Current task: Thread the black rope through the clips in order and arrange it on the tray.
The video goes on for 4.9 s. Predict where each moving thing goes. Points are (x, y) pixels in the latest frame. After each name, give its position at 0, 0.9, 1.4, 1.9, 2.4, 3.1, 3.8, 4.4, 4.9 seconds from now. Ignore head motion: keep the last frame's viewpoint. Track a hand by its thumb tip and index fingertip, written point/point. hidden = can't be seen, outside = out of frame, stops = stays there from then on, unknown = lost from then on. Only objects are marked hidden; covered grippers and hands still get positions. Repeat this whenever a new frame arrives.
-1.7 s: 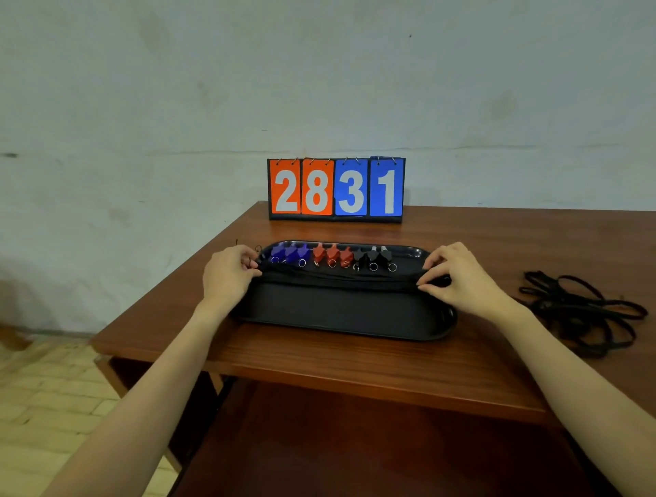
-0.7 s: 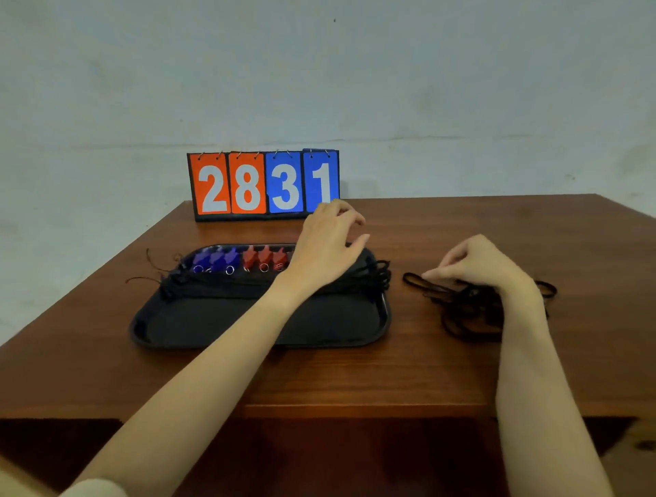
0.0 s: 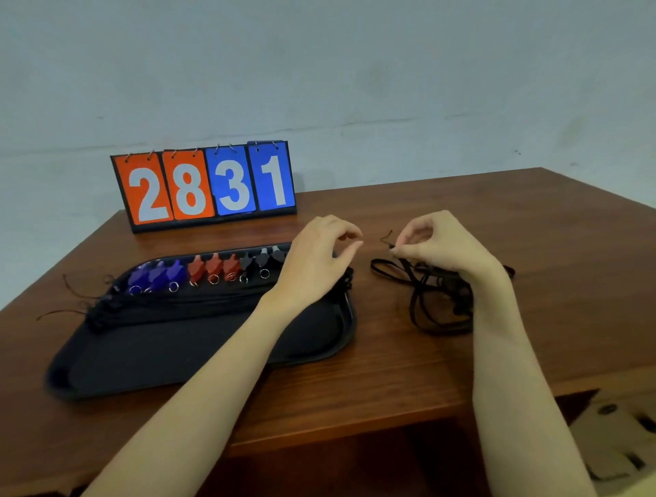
black rope lanyard: (430, 276) (398, 218) (342, 211) (370, 237) (375, 244) (364, 251) (310, 306) (338, 274) (338, 267)
left hand: (360, 240)/(362, 234) (296, 197)/(297, 199) (186, 208)/(191, 204) (223, 203)/(229, 203) (270, 183)/(264, 192) (257, 173)/(251, 182) (251, 178)/(253, 176) (244, 173)/(245, 171) (238, 172)/(238, 170)
right hand: (389, 248)/(395, 252) (396, 211)/(410, 243) (424, 192)/(444, 231) (465, 207)/(472, 245) (512, 194)/(491, 229) (506, 213)/(506, 245) (440, 281)/(436, 268) (480, 257)/(482, 261) (522, 238)/(503, 249)

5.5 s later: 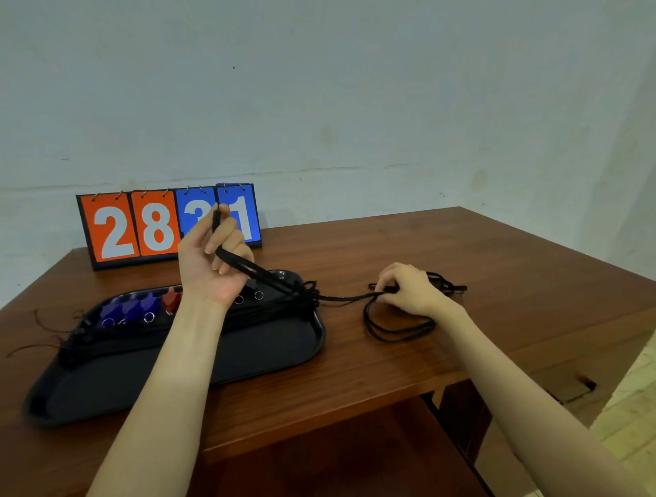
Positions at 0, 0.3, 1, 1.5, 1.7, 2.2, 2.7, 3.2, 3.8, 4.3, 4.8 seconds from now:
black rope lanyard: (326, 298) (346, 304) (379, 266) (418, 271) (419, 271) (402, 273) (387, 287) (324, 311) (211, 301) (196, 337) (200, 343)
left hand: (231, 209)/(234, 210) (352, 258)/(341, 258) (366, 228)/(366, 249) (361, 212)/(361, 237) (363, 210)/(361, 236) (345, 207)/(344, 235) (332, 217)/(332, 244) (299, 239)/(303, 265) (46, 280)/(68, 277) (55, 335)/(36, 334) (75, 343)/(51, 347)
right hand: (375, 297)/(373, 295) (387, 266)/(380, 261) (413, 259)/(403, 261) (440, 267)/(438, 274) (430, 265)/(430, 252) (361, 291)/(355, 293) (412, 257)/(419, 239) (340, 268)/(332, 258) (340, 268)/(336, 262) (320, 290)/(318, 286) (314, 300)/(312, 298)

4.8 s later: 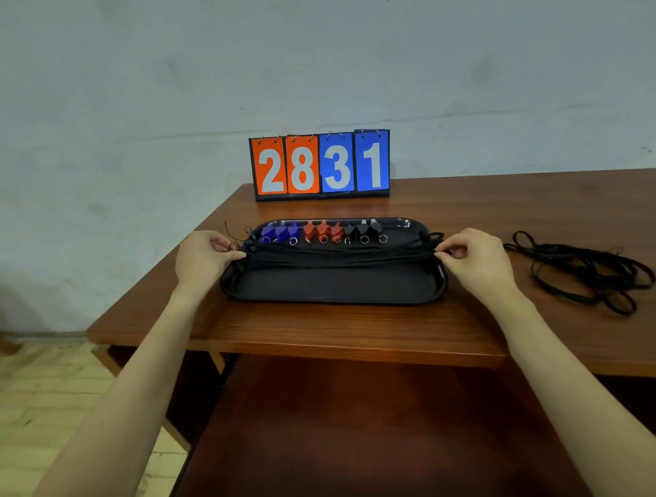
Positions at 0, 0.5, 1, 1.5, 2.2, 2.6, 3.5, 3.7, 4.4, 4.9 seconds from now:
black rope lanyard: (582, 272) (582, 272) (582, 272) (569, 249) (590, 241) (567, 225) (350, 249) (341, 252) (335, 263) (342, 262)
left hand: (247, 249)/(234, 248) (251, 241)/(235, 234) (359, 240)/(356, 224) (470, 250)/(473, 238) (529, 232)/(542, 235) (467, 202)/(476, 216) (244, 229)/(246, 224) (233, 241)/(234, 236) (242, 256)/(247, 249) (314, 243)/(316, 234)
right hand: (439, 251)/(437, 249) (437, 251)/(435, 244) (516, 269)/(549, 260) (555, 251)/(553, 253) (586, 244)/(570, 241) (610, 236)/(610, 283) (469, 249)/(456, 251) (450, 249)/(451, 247) (432, 251)/(431, 253) (495, 240)/(497, 233)

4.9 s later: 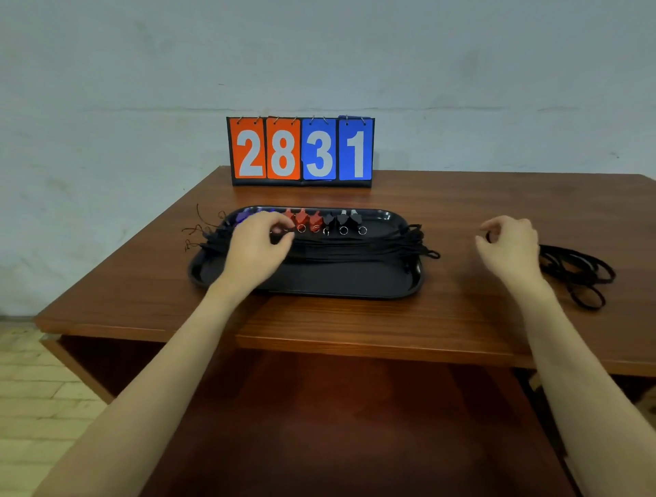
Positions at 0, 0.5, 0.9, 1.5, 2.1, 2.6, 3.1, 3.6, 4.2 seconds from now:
black rope lanyard: (574, 266) (569, 260) (561, 248) (566, 264) (561, 256) (558, 236) (442, 180) (322, 239) (306, 261)
left hand: (291, 231)/(294, 222) (440, 228)/(444, 220) (513, 235)/(516, 228) (511, 256)/(514, 248) (510, 238)/(514, 235) (487, 171)/(485, 165) (322, 159)/(318, 157) (217, 230)/(215, 225) (204, 243)/(203, 239)
right hand: (474, 236)/(476, 229) (552, 279)/(565, 280) (556, 261)/(570, 244) (572, 238)/(569, 230) (581, 256)/(593, 254) (516, 223)/(509, 233) (559, 189)/(568, 230) (424, 229)/(426, 250) (395, 259)/(398, 263)

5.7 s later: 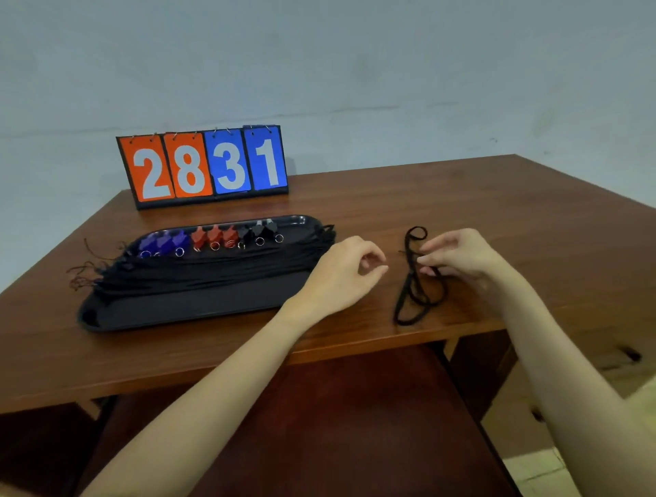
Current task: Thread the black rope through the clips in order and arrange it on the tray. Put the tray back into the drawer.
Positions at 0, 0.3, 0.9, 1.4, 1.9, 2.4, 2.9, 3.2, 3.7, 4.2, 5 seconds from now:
black plastic tray: (210, 272) (210, 272) (210, 272) (210, 272) (210, 272) (210, 272) (210, 272) (210, 272) (210, 272) (214, 273) (216, 284)
black rope lanyard: (416, 282) (422, 282) (395, 288) (369, 266) (277, 238) (217, 249) (221, 279) (223, 280) (224, 280) (225, 280) hidden
left hand: (386, 265)/(385, 260) (421, 268)/(405, 265) (370, 243)/(373, 248) (334, 208)/(340, 195) (183, 193)/(195, 190) (75, 241)/(87, 241) (110, 282)/(99, 283) (109, 283)/(92, 287) (110, 284)/(79, 289) (86, 294)/(85, 307) (74, 316)/(83, 332)
right hand: (420, 265)/(423, 255) (430, 259)/(432, 247) (428, 246)/(418, 229) (344, 281)/(340, 253) (332, 265)/(371, 277) (326, 240)/(319, 254) (323, 258)/(319, 259) (319, 259)/(316, 260) (317, 261)/(313, 259) (331, 266)/(348, 273) (332, 292)/(346, 277)

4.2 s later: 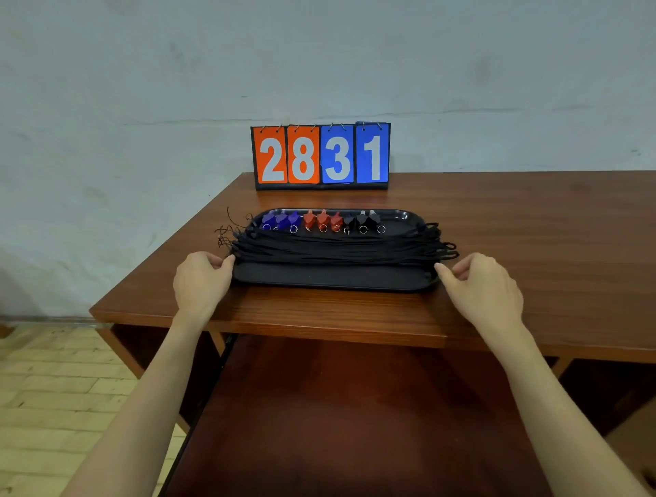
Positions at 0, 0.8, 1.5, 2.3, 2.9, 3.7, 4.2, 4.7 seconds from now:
black plastic tray: (334, 250) (334, 259) (340, 353) outside (376, 450) (378, 446) (378, 443) (379, 399)
wooden drawer: (369, 417) (369, 417) (369, 417) (369, 417) (369, 417) (369, 417) (373, 431) (371, 390)
left hand: (230, 252)/(225, 262) (222, 266)/(226, 281) (175, 358)/(180, 393) outside (207, 451)/(206, 489) (228, 448)/(210, 463) outside (254, 433)/(187, 452)
right hand: (439, 261)/(454, 272) (435, 287)/(449, 276) (501, 390)/(499, 364) outside (552, 495)/(555, 456) (543, 483)/(580, 483) outside (513, 458)/(617, 487)

